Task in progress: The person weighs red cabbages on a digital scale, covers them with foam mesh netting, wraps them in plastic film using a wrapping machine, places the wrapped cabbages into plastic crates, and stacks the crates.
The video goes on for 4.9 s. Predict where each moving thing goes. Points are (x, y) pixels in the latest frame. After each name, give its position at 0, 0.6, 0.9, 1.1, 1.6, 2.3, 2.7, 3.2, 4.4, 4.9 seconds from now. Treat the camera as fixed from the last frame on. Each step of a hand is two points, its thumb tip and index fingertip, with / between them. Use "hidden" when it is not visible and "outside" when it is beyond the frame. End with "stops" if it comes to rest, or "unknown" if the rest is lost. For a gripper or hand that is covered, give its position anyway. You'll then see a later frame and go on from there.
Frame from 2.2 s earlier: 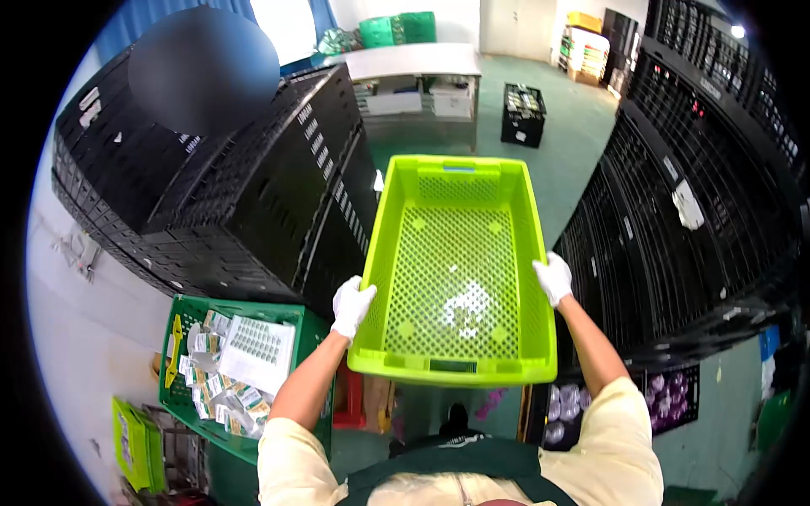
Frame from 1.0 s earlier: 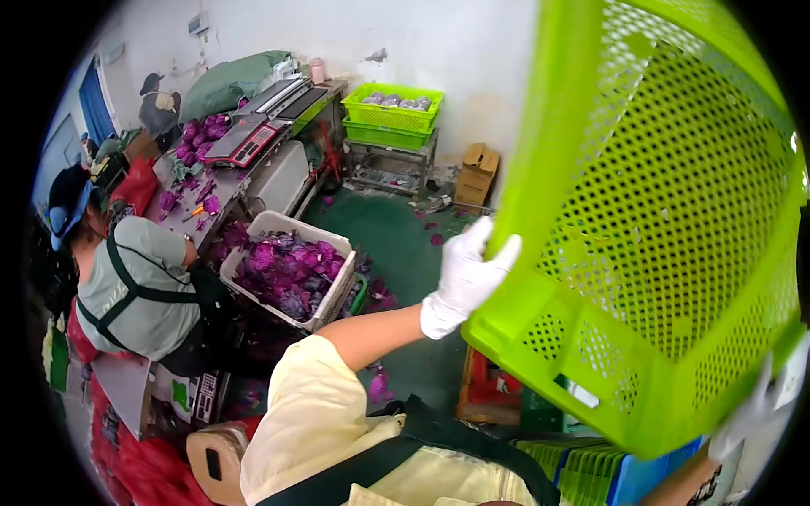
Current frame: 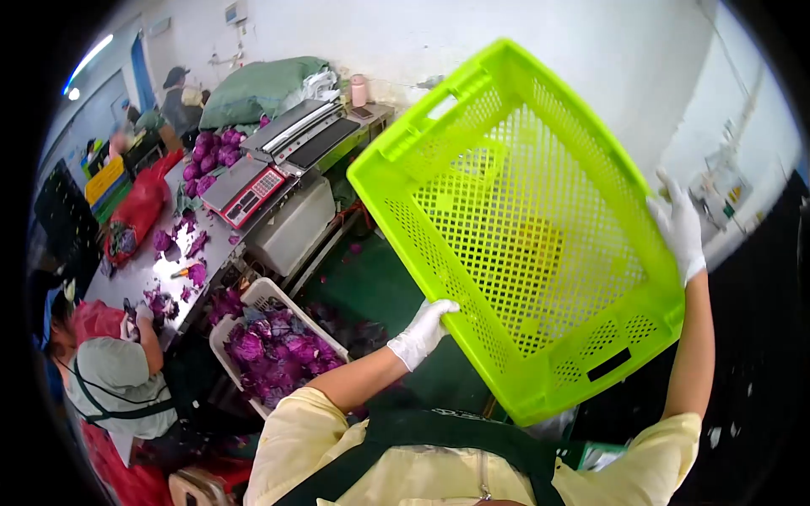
lime green plastic crate: (516, 234) (467, 147) (455, 138) (450, 143) (444, 140) (448, 130) stops
left hand: (456, 307)/(457, 286) (457, 154)/(441, 159) (443, 132)/(426, 143) (441, 137)/(424, 149) (436, 137)/(421, 145) (534, 221)/(537, 229) (613, 424)/(605, 435) outside unknown
right hand: (654, 206)/(663, 180) (528, 177)/(534, 173) (509, 156)/(511, 154) (503, 153)/(505, 151) (503, 149)/(514, 144) (484, 344)/(480, 350) (403, 487)/(407, 479) outside unknown

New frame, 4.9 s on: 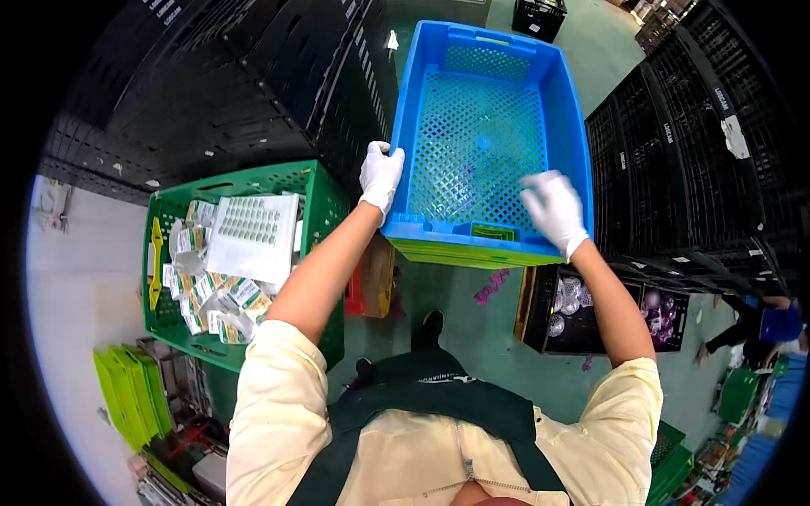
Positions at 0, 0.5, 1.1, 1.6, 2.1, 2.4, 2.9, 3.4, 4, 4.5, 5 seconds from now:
blue plastic crate: (487, 142) (473, 153) (477, 160) (522, 157) (515, 189) (475, 320) (130, 476) (133, 439) (149, 365) (168, 297) (170, 289)
left hand: (399, 154)/(390, 154) (374, 235)/(367, 230) (384, 228)/(385, 222) (370, 217)/(352, 207) (425, 172)/(429, 129) (381, 423)/(344, 278) outside (170, 492)/(167, 481) (158, 400)/(156, 394) (193, 320)/(192, 320) (163, 310)/(163, 307)
right hand: (526, 200)/(530, 183) (475, 248)/(484, 237) (479, 243)/(486, 229) (536, 209)/(545, 188) (538, 286)/(548, 267) (521, 391)/(515, 391) outside (151, 459)/(146, 455) (160, 364)/(161, 364) (152, 319)/(154, 318) (135, 332)/(129, 327)

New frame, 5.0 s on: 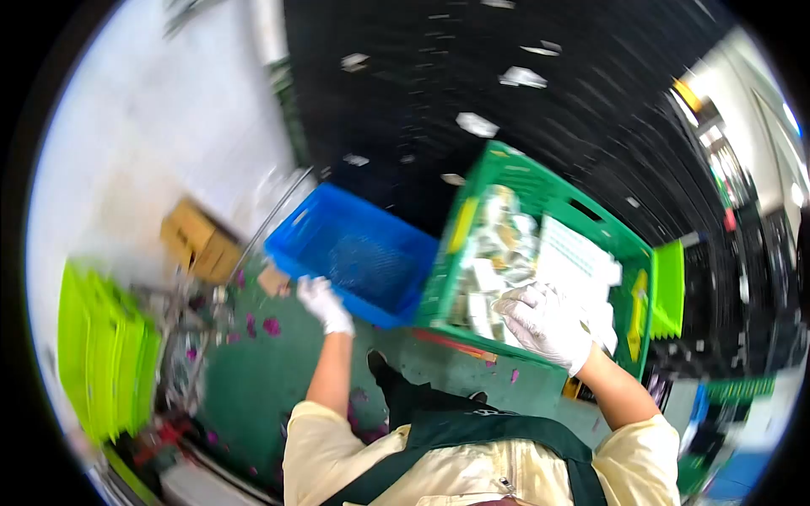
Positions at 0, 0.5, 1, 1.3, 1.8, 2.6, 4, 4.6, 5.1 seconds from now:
green plastic crate with sticker scraps: (667, 288) (667, 288) (670, 279) (656, 270) (656, 263) (656, 270) (678, 278) (676, 279) (693, 291)
left hand: (319, 280)/(314, 274) (695, 310)/(690, 298) (655, 257)/(648, 254) (641, 238)/(635, 233) (643, 235)/(639, 235) (651, 238)/(642, 232) (639, 296)/(635, 293) (625, 290)/(618, 289) (679, 261)/(672, 263)
right hand: (510, 321)/(502, 309) (679, 400)/(677, 404) (686, 376)/(680, 381) (688, 309)/(684, 314) (676, 285)/(677, 289) (676, 282)/(675, 286) (666, 315)/(670, 309) (669, 313)/(670, 307) (693, 332)/(695, 326)

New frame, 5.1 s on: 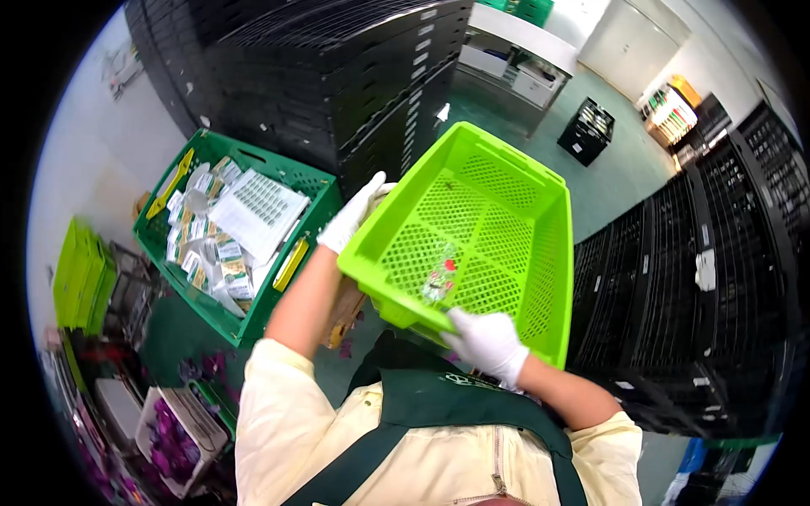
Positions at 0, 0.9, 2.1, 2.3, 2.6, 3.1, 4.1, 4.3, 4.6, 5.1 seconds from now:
green plastic crate with sticker scraps: (466, 247) (391, 376) (80, 292) (96, 261) (122, 224) (149, 203) (147, 216) (147, 216) (147, 216) hidden
left hand: (379, 183)/(397, 195) (272, 316)/(260, 227) (82, 317)/(71, 307) (99, 277)/(93, 267) (124, 233)/(121, 221) (156, 219)/(152, 215) (128, 347)/(133, 349) (122, 334)/(126, 335) (112, 341)/(115, 342) (104, 360)/(108, 361)
right hand: (446, 334)/(458, 322) (393, 414)/(381, 404) (104, 243)/(100, 239) (111, 214)/(109, 211) (128, 200)/(127, 195) (114, 207)/(115, 202) unknown

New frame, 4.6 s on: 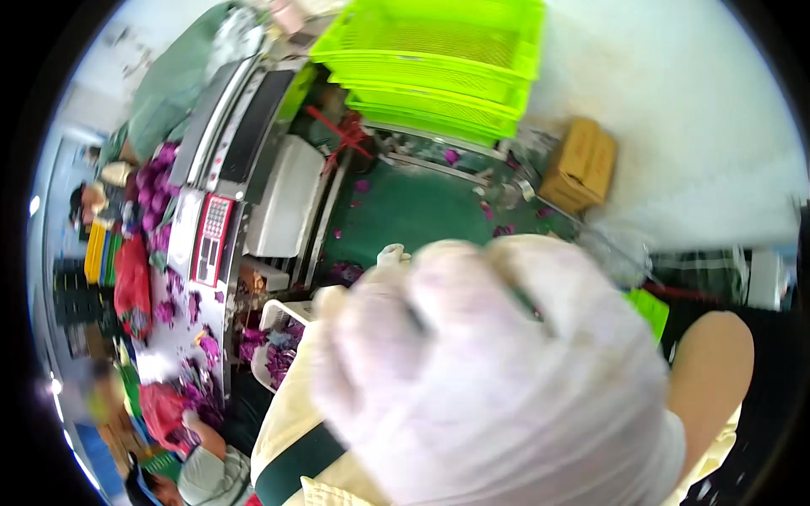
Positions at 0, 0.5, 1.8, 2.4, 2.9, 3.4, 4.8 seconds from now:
red cabbage: hidden (135, 183) (146, 217) (162, 221) (163, 210) (168, 224) (168, 224)
white foam mesh net: hidden hidden hidden hidden (203, 48) (177, 105) (157, 233)
left hand: (400, 250)/(399, 247) (352, 233)/(354, 233) (146, 230)/(151, 238) (166, 215)/(159, 214) (155, 191)/(145, 192) (176, 110)/(180, 111) (157, 260)/(160, 266)
right hand: (447, 469)/(400, 449) (434, 4)/(422, 3) (218, 57)/(219, 59) (231, 54)/(224, 53) (208, 40)/(207, 38) (170, 97)/(169, 102) (151, 212)/(157, 208)

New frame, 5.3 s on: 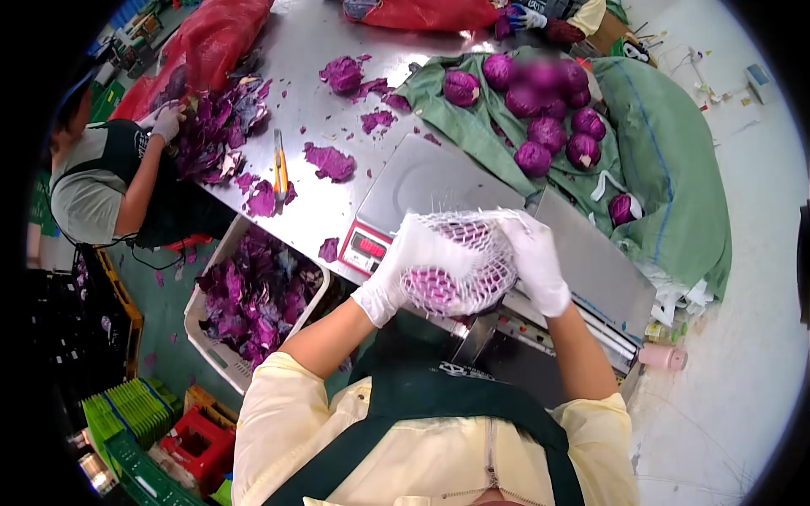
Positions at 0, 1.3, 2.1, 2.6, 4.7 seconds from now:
red cabbage: (445, 276) (628, 299) (626, 299) (626, 299) (496, 426)
white foam mesh net: (458, 259) (631, 301) (624, 298) (624, 298) (495, 426)
clear plastic wrapping film: (558, 332) (558, 332) (566, 326) (616, 318) (473, 411)
left hand: (424, 225)/(454, 229) (631, 303)/(643, 275) (544, 301)/(569, 300) (633, 327)/(632, 307) (513, 405)/(514, 397)
right hand: (507, 218)/(493, 217) (655, 290)/(647, 278) (635, 361)/(637, 346) (684, 349)/(683, 349) (518, 406)/(505, 400)

